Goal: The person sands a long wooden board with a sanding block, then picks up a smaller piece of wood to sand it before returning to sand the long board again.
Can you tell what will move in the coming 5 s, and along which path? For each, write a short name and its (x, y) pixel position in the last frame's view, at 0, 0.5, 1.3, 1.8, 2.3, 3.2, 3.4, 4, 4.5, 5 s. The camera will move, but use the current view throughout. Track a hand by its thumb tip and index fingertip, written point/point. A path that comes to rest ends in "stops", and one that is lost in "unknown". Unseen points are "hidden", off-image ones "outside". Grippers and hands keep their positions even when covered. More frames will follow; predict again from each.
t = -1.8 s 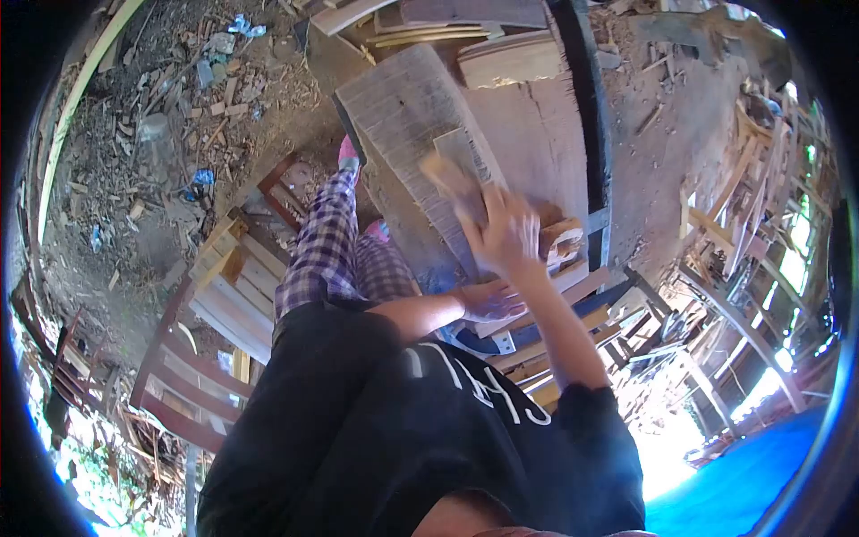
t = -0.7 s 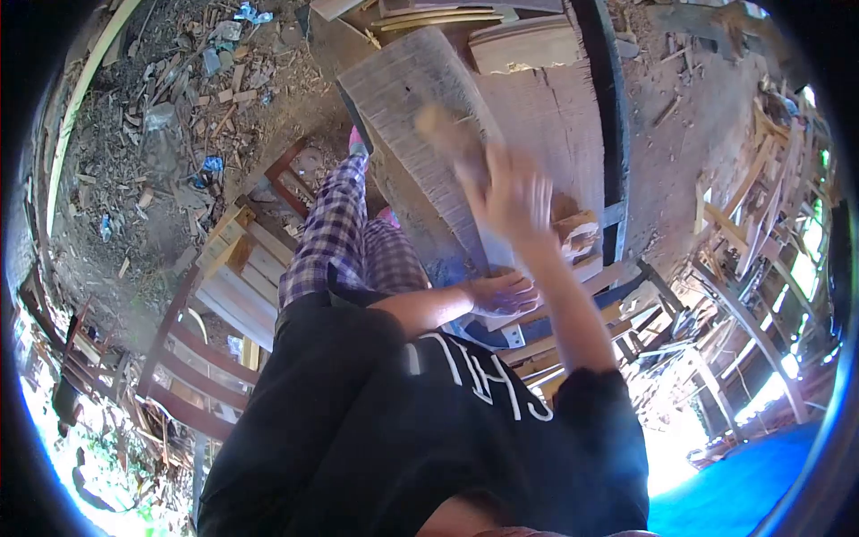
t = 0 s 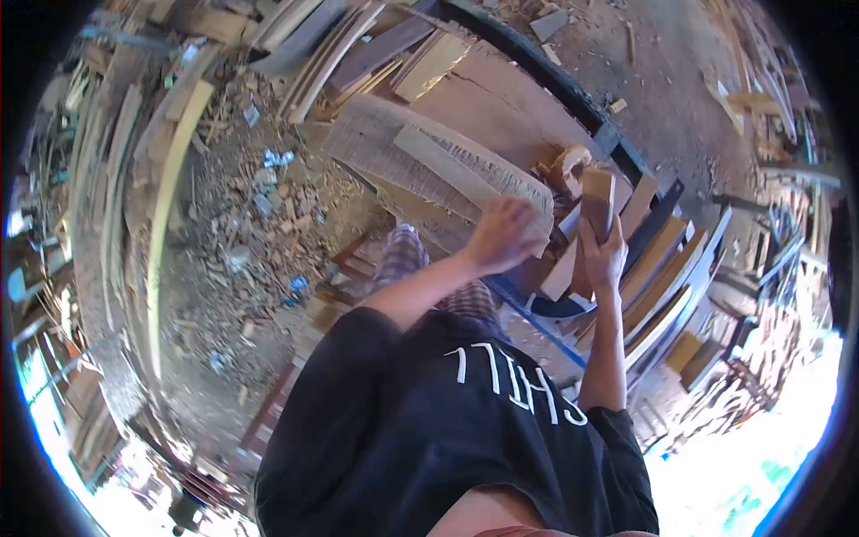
wooden sanding block wrapped in sandpaper: (595, 226) (549, 307) (519, 285) (490, 279) (467, 180) (569, 213) (484, 187) (556, 191) (510, 185) (504, 267)
narrow flat wooden board: (464, 180) (466, 185) (495, 182) (475, 189) (480, 186) (483, 189) (489, 188) (507, 187) (505, 181) (493, 198)
left hand: (542, 246)/(538, 215) (411, 170)/(428, 140) (422, 171)/(437, 174) (404, 171)/(421, 165) (417, 195)/(454, 161) (422, 189)/(453, 165) (420, 189)/(452, 164) (425, 183)/(450, 161) (429, 183)/(457, 149) (444, 204)/(477, 187)
right hand: (584, 220)/(598, 218) (545, 300)/(554, 301) (512, 277)/(518, 284) (489, 265)/(492, 283) (457, 181)/(474, 191) (556, 205)/(568, 222) (468, 185)/(488, 199) (532, 193)/(554, 210) (494, 185)/(510, 200) (517, 255)/(515, 265)

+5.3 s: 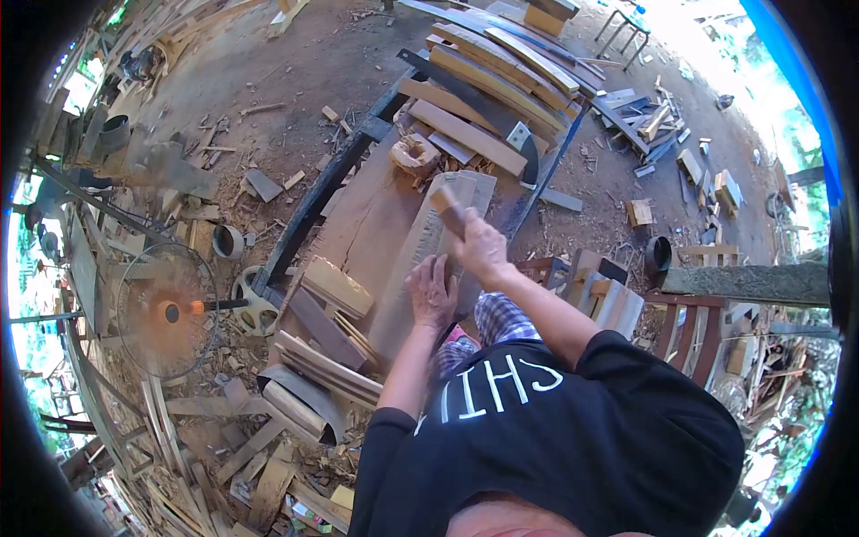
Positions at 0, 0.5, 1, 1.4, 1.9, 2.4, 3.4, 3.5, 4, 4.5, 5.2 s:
wooden sanding block wrapped in sandpaper: (456, 223) (451, 202) (446, 230) (452, 203) (444, 233) (440, 230) (449, 193) (455, 159) (450, 161) (449, 164) (443, 206)
right hand: (451, 235)/(468, 218) (451, 214)/(457, 198) (445, 243)/(452, 225) (450, 213)/(458, 200) (451, 232)/(458, 214) (446, 234)/(450, 214) (449, 204)/(455, 188) (452, 172)/(460, 158) (449, 171)/(457, 155) (447, 176)/(456, 162) (443, 219)/(446, 201)

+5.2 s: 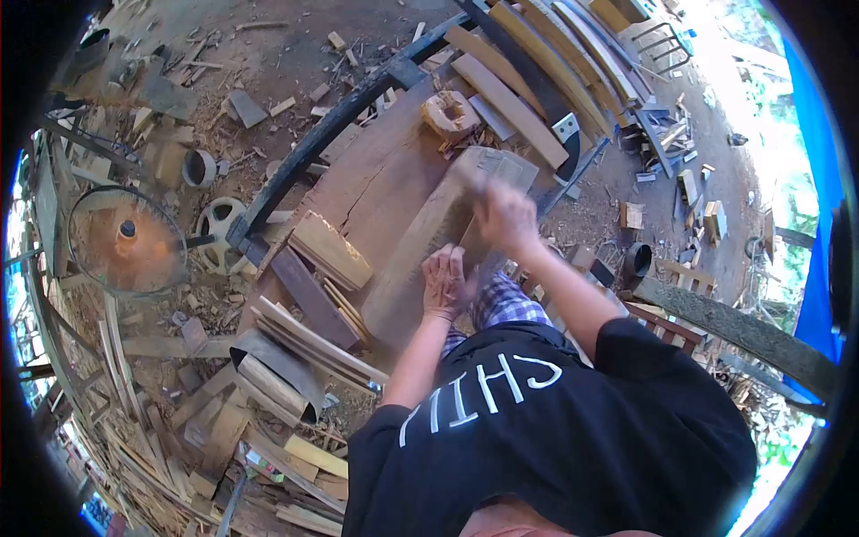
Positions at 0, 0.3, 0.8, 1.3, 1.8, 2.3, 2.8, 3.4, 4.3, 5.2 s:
wooden sanding block wrapped in sandpaper: (483, 191) (483, 180) (477, 208) (470, 224) (533, 158) (526, 150) (516, 179) (513, 197) (539, 174) (493, 159)
narrow flat wooden board: (478, 227) (477, 228) (476, 227) (480, 226) (484, 225) (482, 226) (480, 228) (481, 228) (471, 236) (448, 252)
right hand: (480, 205)/(488, 185) (477, 199)/(490, 184) (471, 219)/(483, 202) (477, 221)/(485, 204) (525, 161)/(543, 150) (518, 155)/(536, 151) (509, 187)/(527, 182) (503, 204)/(528, 192) (536, 173)/(538, 158) (488, 168)/(494, 141)

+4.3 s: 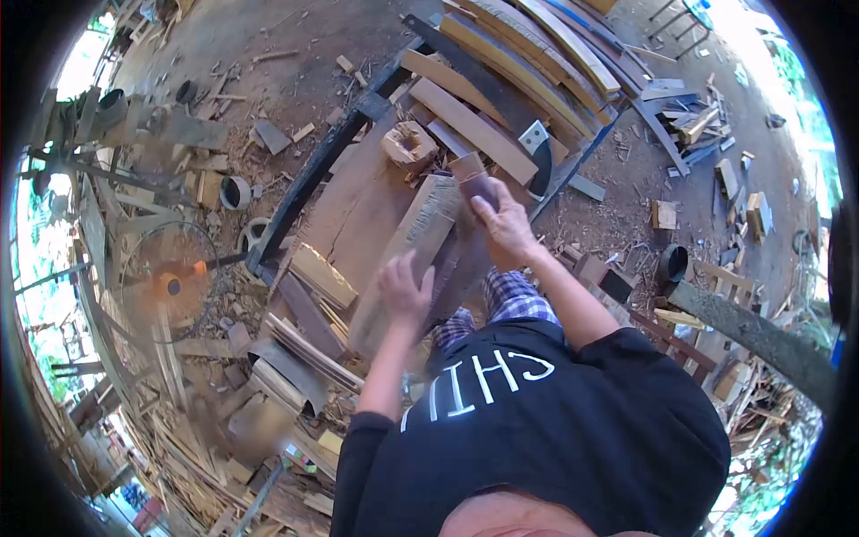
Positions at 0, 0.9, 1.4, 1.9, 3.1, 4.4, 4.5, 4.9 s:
wooden sanding block wrapped in sandpaper: (483, 200) (433, 191) (458, 211) (441, 199) (439, 197) (418, 187) (423, 189) (539, 230)
narrow flat wooden board: (419, 266) (403, 280) stops
left hand: (431, 270)/(411, 252) (435, 233)/(423, 225) (432, 232)/(422, 225) (435, 231)/(423, 223) (436, 230)/(422, 222) (434, 232)/(423, 225) (435, 232)/(423, 225) (442, 232)/(423, 221)
right hand: (475, 200)/(485, 182) (428, 201)/(434, 172) (450, 218)/(455, 189) (439, 213)/(447, 185) (436, 210)/(446, 184) (413, 197)/(421, 169) (419, 202)/(426, 170) (534, 236)/(542, 212)

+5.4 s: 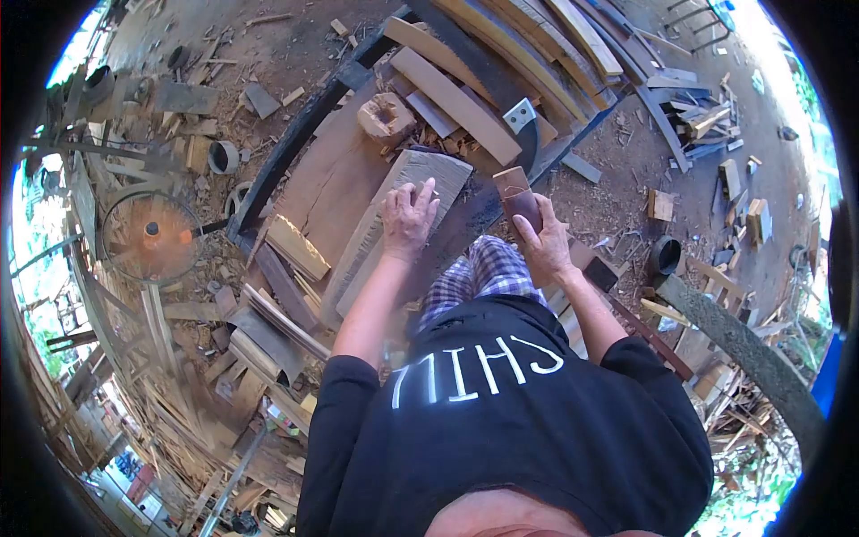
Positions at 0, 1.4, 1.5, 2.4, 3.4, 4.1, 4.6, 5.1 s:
wooden sanding block wrapped in sandpaper: (523, 217) (463, 194) (451, 182) (498, 204) (404, 157) (404, 163) (389, 154) (424, 177)
left hand: (436, 206)/(430, 182) (412, 208)/(407, 190) (406, 209)/(406, 192) (410, 208)/(406, 191) (408, 190)/(400, 196) stops
right hand: (517, 218)/(531, 195) (460, 199)/(473, 171) (446, 187)/(458, 161) (499, 208)/(501, 183) (409, 166)/(414, 144) (408, 170)/(411, 142) (394, 163)/(395, 138) (423, 184)/(427, 156)

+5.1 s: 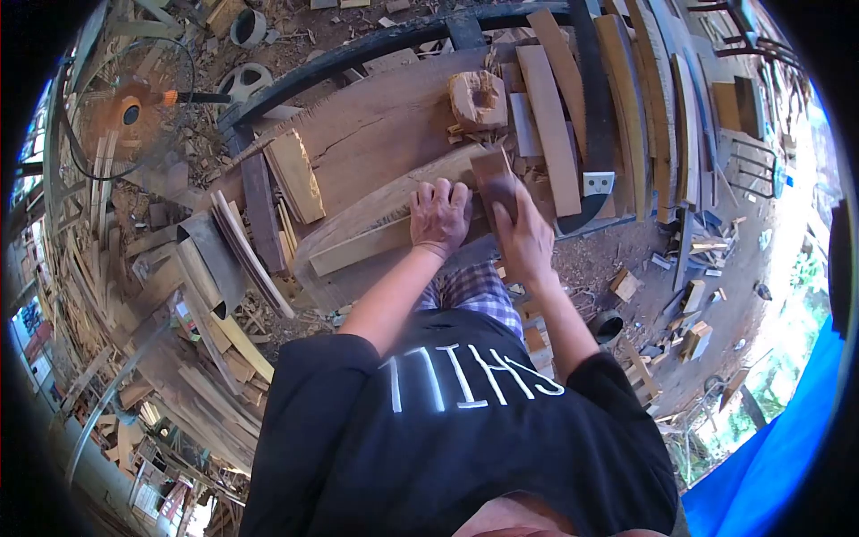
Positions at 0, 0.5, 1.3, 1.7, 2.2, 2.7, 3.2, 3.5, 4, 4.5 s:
wooden sanding block wrapped in sandpaper: (501, 197) (500, 204) (495, 189) (492, 182) (481, 151) (496, 182) (502, 214) (501, 197) (516, 234) (574, 286)
narrow flat wooden board: (391, 235) (388, 236) (388, 236) (388, 237) (388, 238) (389, 236) (388, 236) (389, 236) (396, 233) (416, 245)
left hand: (466, 196)/(458, 196) (469, 198)/(458, 199) (467, 196)/(458, 195) (468, 196)/(459, 196) (468, 196)/(459, 197) (467, 196)/(458, 196) (467, 198)/(459, 196) (468, 196)/(459, 196) (467, 196)/(458, 195) (497, 226)/(497, 193)
right hand: (497, 205)/(515, 178) (499, 214)/(515, 189) (495, 199)/(512, 174) (491, 193)/(511, 164) (486, 175)/(503, 144) (495, 201)/(515, 173) (500, 223)/(519, 195) (499, 209)/(517, 183) (511, 248)/(527, 219) (572, 289)/(591, 273)

